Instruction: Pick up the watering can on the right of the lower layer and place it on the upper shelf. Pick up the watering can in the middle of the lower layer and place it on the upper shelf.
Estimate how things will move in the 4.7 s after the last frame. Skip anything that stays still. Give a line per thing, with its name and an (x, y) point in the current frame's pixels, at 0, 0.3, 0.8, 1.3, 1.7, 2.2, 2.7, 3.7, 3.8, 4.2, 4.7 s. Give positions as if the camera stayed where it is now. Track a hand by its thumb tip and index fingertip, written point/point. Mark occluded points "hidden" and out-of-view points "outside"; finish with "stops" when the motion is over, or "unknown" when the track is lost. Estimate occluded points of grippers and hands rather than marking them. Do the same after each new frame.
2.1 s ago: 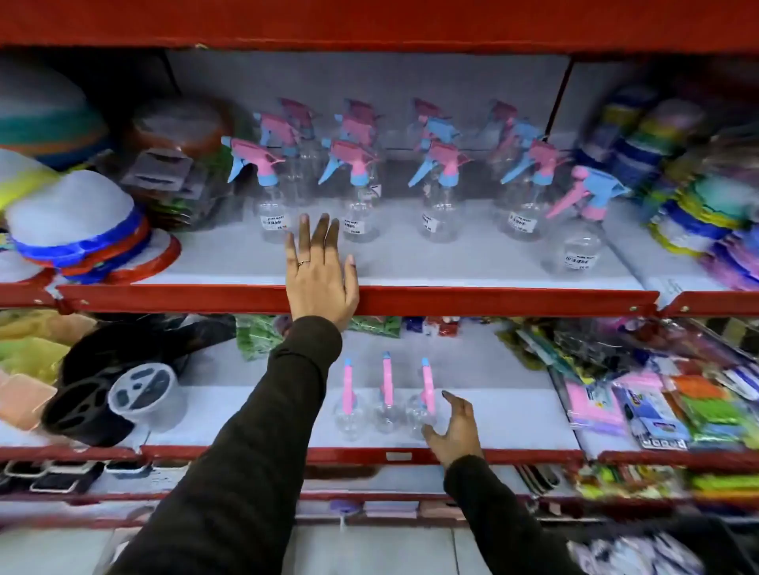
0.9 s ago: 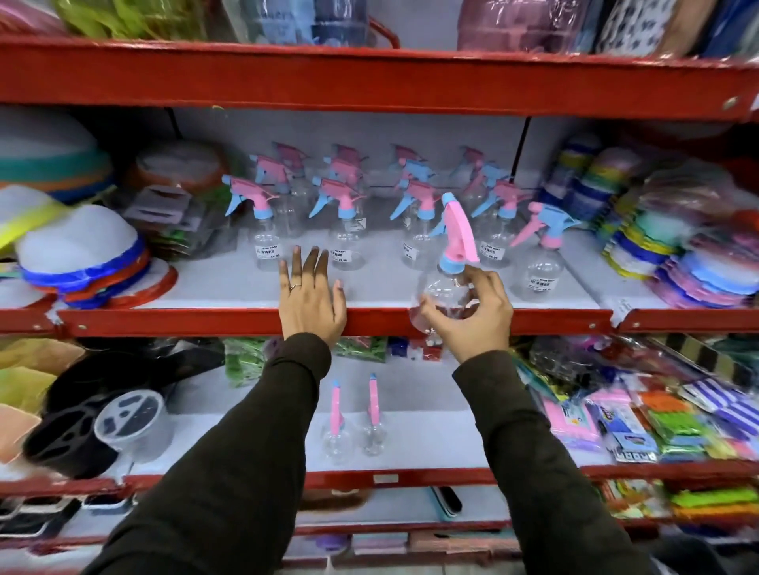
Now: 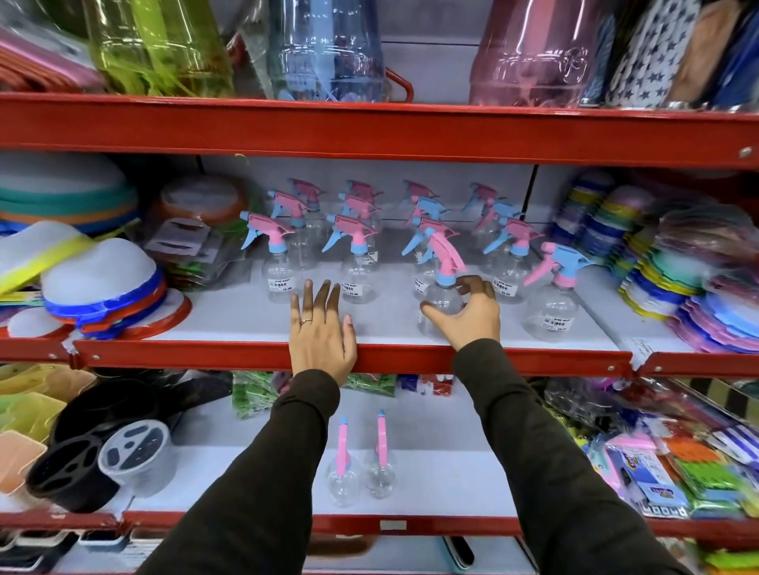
clear spray bottle with pink head: (381, 465) (381, 465) (381, 465) (381, 465) (381, 465) (389, 449) (356, 369) (349, 293) (353, 292) (350, 287) (339, 287)
left hand: (344, 318)/(332, 289) (344, 317)/(331, 289) (346, 319)/(332, 290) (292, 306)/(281, 275) (262, 311)/(252, 283) stops
right hand: (424, 305)/(453, 287) (425, 304)/(460, 281) (426, 306)/(462, 280) (395, 403)/(397, 384) (363, 488)/(390, 460) (366, 464)/(392, 443) (329, 396)/(362, 376) (323, 305)/(368, 288) (333, 309)/(367, 286) (333, 306)/(368, 285) (336, 320)/(359, 292)

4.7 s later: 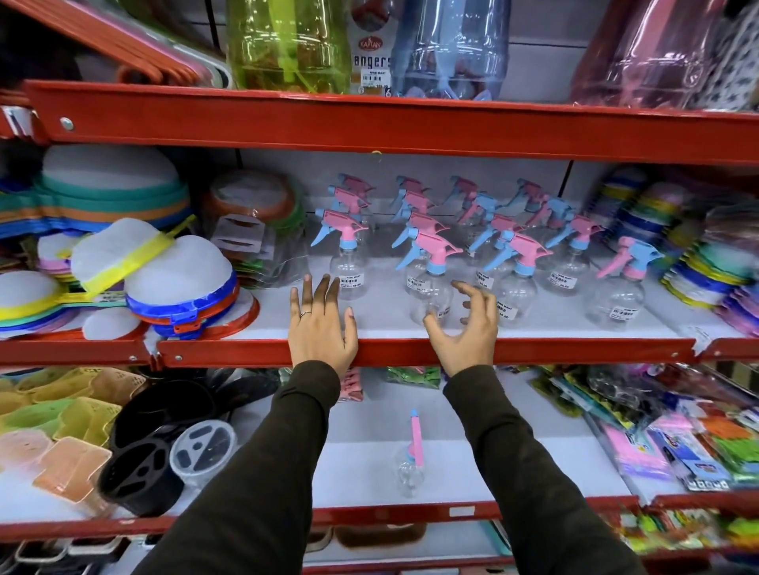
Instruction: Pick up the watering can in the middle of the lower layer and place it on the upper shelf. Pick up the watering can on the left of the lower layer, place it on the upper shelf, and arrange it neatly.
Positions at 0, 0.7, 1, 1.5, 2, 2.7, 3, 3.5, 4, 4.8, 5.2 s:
clear spray bottle with pink head: (412, 462) (415, 460) (413, 457) (404, 400) (376, 276) (350, 281) stops
left hand: (347, 311)/(333, 283) (345, 310)/(333, 280) (345, 310)/(332, 280) (341, 308)/(325, 281) (302, 306)/(284, 284) (303, 304)/(288, 282) (302, 304)/(288, 283) (307, 304)/(289, 289) (311, 283)/(326, 312) (323, 304)/(313, 286) (420, 291)/(416, 290)
right hand: (431, 315)/(451, 286) (394, 492)/(413, 464) (393, 483)/(412, 457) (383, 435)/(409, 395) (353, 303)/(380, 277) (324, 307)/(366, 275) (334, 306)/(355, 277) (336, 308)/(360, 274) (355, 320)/(370, 286) (408, 312)/(421, 279) (445, 307)/(455, 282)

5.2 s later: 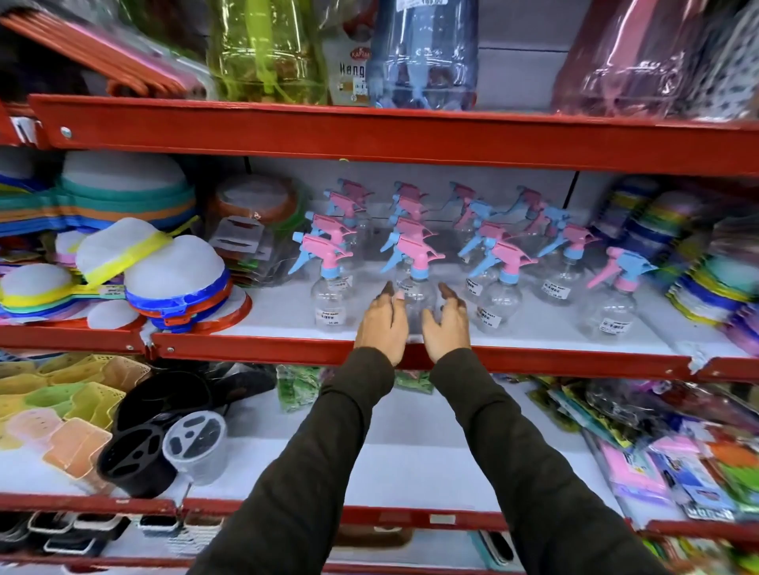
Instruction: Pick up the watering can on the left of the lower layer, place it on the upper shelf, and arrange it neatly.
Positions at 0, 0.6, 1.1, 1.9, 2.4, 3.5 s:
clear spray bottle with blue head: (617, 298) (617, 298) (617, 298) (617, 298) (617, 298) (594, 300)
left hand: (398, 295)/(398, 294) (393, 293)/(404, 317) (419, 310)/(407, 287) (494, 307)/(486, 315) (511, 315)/(502, 295) (592, 320)/(572, 314)
right hand: (425, 312)/(438, 288) (429, 315)/(434, 290) (471, 324)/(468, 297) (531, 325)/(522, 301) (557, 323)/(546, 297) (621, 326)/(613, 305)

